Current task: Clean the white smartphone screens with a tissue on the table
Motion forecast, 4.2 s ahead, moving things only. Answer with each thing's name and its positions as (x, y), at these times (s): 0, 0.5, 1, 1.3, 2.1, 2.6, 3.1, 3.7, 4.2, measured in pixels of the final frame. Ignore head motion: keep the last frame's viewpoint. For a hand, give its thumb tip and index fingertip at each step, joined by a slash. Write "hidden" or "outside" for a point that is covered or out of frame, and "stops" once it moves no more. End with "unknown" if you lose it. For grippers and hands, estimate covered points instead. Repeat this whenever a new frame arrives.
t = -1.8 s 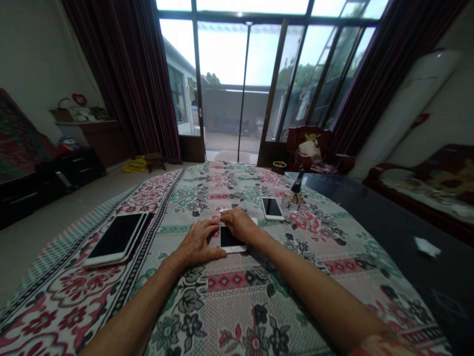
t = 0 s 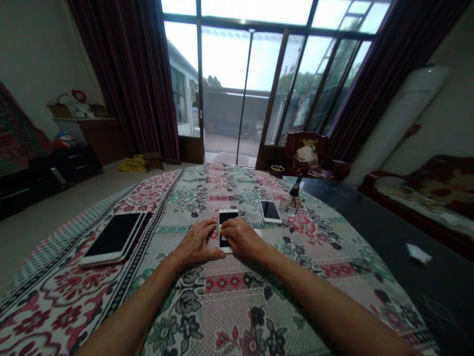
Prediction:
small white tissue: (224, 236) (226, 230) (226, 215) (229, 232) (234, 216) (237, 233) (236, 211) (240, 233) (239, 234)
right hand: (226, 237)/(219, 238) (228, 230)/(222, 233) (227, 215)/(225, 219) (234, 240)/(228, 242) (236, 215)/(231, 218) (241, 237)/(233, 240) (238, 211)/(233, 214) (243, 234)/(236, 235) (244, 237)/(235, 234)

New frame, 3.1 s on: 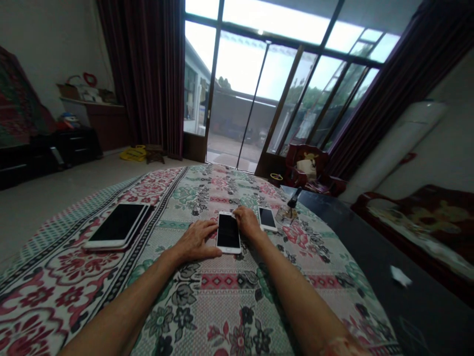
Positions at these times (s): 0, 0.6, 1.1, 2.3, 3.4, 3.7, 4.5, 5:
small white tissue: (236, 215) (237, 237) (237, 237) (224, 251) (235, 246) (232, 247) (239, 245) (216, 245)
left hand: (218, 253)/(220, 227) (218, 252)/(221, 227) (218, 250)/(221, 228) (211, 248)/(220, 231) (209, 239)/(222, 232) stops
right hand: (237, 215)/(232, 217) (240, 237)/(233, 237) (241, 241)/(232, 237) (230, 249)/(221, 251) (241, 250)/(233, 252) (238, 251)/(230, 254) (245, 248)/(238, 251) (222, 255)/(214, 255)

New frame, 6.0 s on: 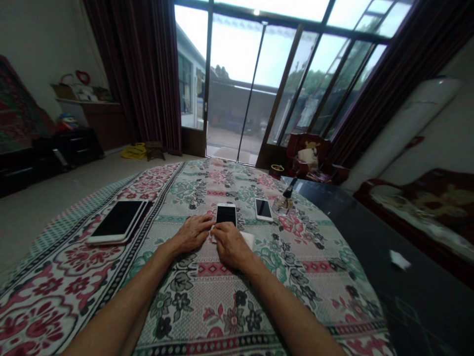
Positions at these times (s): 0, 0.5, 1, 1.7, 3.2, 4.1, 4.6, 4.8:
small white tissue: (213, 233) (230, 226) (215, 234) (215, 224) (230, 212) (228, 209) (215, 210) (229, 206)
left hand: (206, 231)/(216, 224) (206, 231)/(217, 222) (207, 230)/(215, 222) (213, 239)/(214, 235) (214, 238)/(216, 234) stops
right hand: (219, 238)/(210, 239) (235, 230)/(226, 229) (221, 233)/(213, 232) (220, 222)/(213, 223) (235, 212)/(229, 211) (234, 210)/(228, 210) (221, 209)/(215, 209) (233, 207)/(227, 206)

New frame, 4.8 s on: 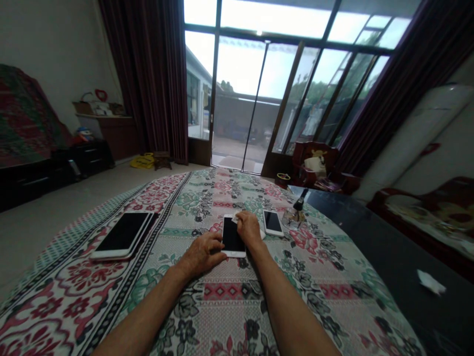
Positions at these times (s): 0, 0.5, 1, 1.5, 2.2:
small white tissue: (236, 219) (225, 215) (237, 216) (221, 216) (224, 217)
right hand: (240, 220)/(234, 218) (230, 219)/(224, 221) (242, 217)/(235, 218) (225, 221)/(221, 224) (230, 224)/(223, 226)

